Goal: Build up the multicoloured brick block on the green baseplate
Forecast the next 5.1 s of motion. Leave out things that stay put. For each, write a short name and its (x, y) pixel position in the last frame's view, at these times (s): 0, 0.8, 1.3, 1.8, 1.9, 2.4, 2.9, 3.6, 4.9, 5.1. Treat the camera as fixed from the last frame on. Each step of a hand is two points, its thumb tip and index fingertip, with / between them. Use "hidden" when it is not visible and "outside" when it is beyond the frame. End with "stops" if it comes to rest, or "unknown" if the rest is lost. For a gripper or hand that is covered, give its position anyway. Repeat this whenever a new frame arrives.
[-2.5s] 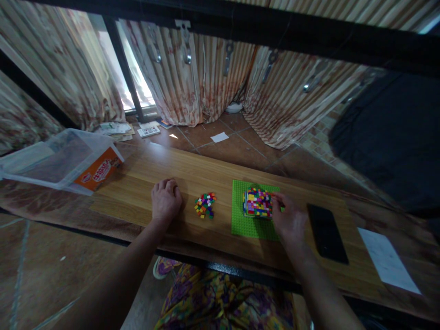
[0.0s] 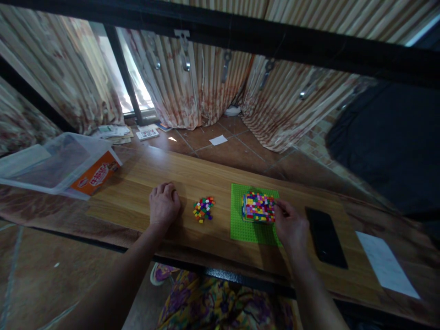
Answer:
small dark blue brick: (210, 217) (210, 217) (210, 217) (208, 216) (208, 217) (278, 212) (275, 203) hidden hidden hidden
right hand: (277, 205)/(275, 201) (273, 199)/(274, 198) (269, 207)/(267, 202) (210, 221)/(204, 218) (210, 221)/(204, 219) (279, 212)/(277, 211) (272, 204)/(275, 199) (270, 204)/(275, 199) (216, 228)/(211, 227) (204, 226)/(199, 226)

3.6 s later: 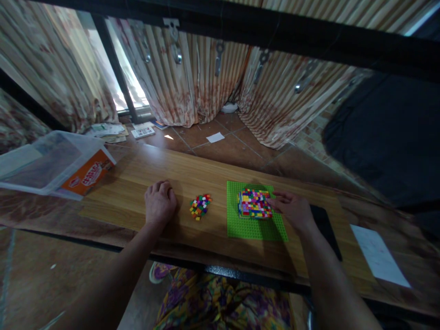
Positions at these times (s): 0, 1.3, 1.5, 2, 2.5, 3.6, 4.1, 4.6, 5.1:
small yellow brick: (198, 218) (198, 218) (198, 219) (201, 220) (274, 206) hidden hidden hidden hidden
right hand: (266, 200)/(271, 195) (212, 226)/(208, 224) (200, 224)/(196, 224) (203, 221)/(199, 226) (274, 207)/(273, 208) (271, 203)/(273, 199) (269, 202)/(272, 199) (235, 219)/(229, 216) (204, 217)/(199, 213)

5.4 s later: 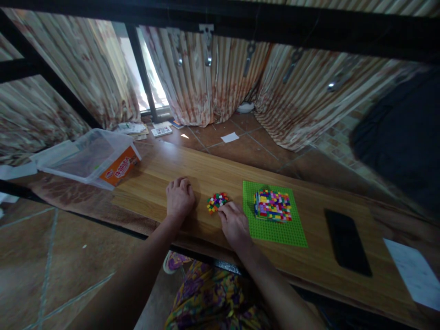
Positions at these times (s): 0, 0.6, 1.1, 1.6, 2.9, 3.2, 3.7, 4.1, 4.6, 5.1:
small orange brick: hidden hidden hidden hidden (226, 194) (226, 194) (226, 194) (226, 195) (240, 202) (246, 233)
small red brick: hidden hidden hidden hidden hidden hidden (228, 198) (224, 197) (238, 203) (243, 231)
left hand: (190, 187)/(191, 184) (190, 186)/(191, 183) (190, 186)/(191, 183) (190, 186)/(190, 183) (190, 187)/(191, 182) (190, 186)/(191, 183) (190, 187)/(191, 183) (190, 187)/(192, 184) (190, 187)/(191, 184) (214, 214)/(213, 210)
right hand: (220, 212)/(216, 215) (231, 215)/(226, 217) (296, 209)/(290, 207) (290, 205)/(283, 194) (286, 198)/(285, 197) (286, 199)/(285, 198) (264, 210)/(256, 204) (230, 202)/(222, 197) (242, 206)/(238, 203) (249, 237)/(242, 228)

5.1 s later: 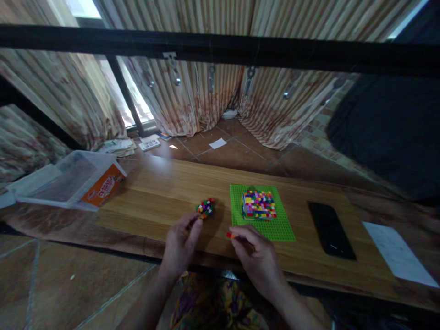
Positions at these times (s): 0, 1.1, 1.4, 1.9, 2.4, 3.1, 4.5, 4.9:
small orange brick: (232, 237) (267, 302) (286, 242) (266, 201) (266, 199) hidden hidden hidden
small red brick: (228, 235) (266, 308) (256, 295) (253, 295) (251, 296) (245, 248) (264, 197) (264, 198)
left hand: (201, 222)/(201, 218) (263, 300)/(254, 319) (257, 291)/(249, 300) (252, 306)/(247, 312) (254, 302)/(250, 302) (247, 252)/(246, 252) (234, 246)/(233, 247) (234, 245)/(233, 247)
right hand: (236, 240)/(228, 232) (267, 304)/(259, 310) (285, 248)/(279, 243) (268, 201)/(266, 202) (268, 199)/(266, 202) (267, 226)/(257, 219) (266, 200)/(264, 202) (267, 198)/(264, 201)

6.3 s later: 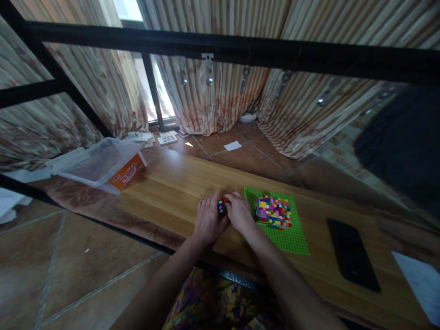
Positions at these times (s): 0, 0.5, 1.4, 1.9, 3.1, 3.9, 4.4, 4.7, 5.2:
small orange brick: (225, 199) (234, 211) (259, 251) (281, 209) hidden hidden hidden hidden hidden
small red brick: (223, 200) (232, 211) (258, 252) hidden hidden (256, 244) (286, 219) (279, 204) hidden
left hand: (227, 215)/(220, 194) (225, 211)/(223, 198) (261, 250)/(253, 262) (250, 242)/(244, 251) (247, 241)/(242, 250) (257, 241)/(254, 251) (260, 239)/(259, 247) (245, 236)/(245, 241) (243, 236)/(243, 241)
right hand: (228, 202)/(221, 200) (237, 212)/(230, 210) (259, 255)/(256, 259) (282, 209)/(276, 209) (278, 210)/(271, 204) (260, 251)/(253, 245) (289, 224)/(282, 221) (283, 207)/(276, 206) (282, 208)/(277, 213)

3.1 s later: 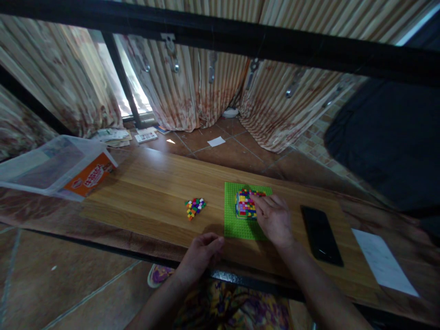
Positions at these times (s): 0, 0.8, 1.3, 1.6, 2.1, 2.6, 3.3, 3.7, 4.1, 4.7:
small red brick: hidden (234, 240) (262, 212) (257, 197) hidden hidden hidden hidden hidden hidden
left hand: (227, 238)/(222, 248) (235, 238)/(233, 247) (237, 235)/(239, 242) (224, 233)/(225, 238) (222, 234)/(223, 238) (218, 233)/(219, 237) (215, 231)/(216, 236) (207, 230)/(208, 232) (189, 227)/(187, 206) (195, 215)/(198, 206)
right hand: (257, 203)/(250, 198) (238, 247)/(231, 242) (265, 216)/(259, 214) (261, 200)/(255, 200) (260, 201)/(256, 206) (264, 206)/(258, 198) (262, 208)/(255, 203) (262, 208)/(256, 202) (210, 214)/(204, 200) (206, 212)/(197, 204)

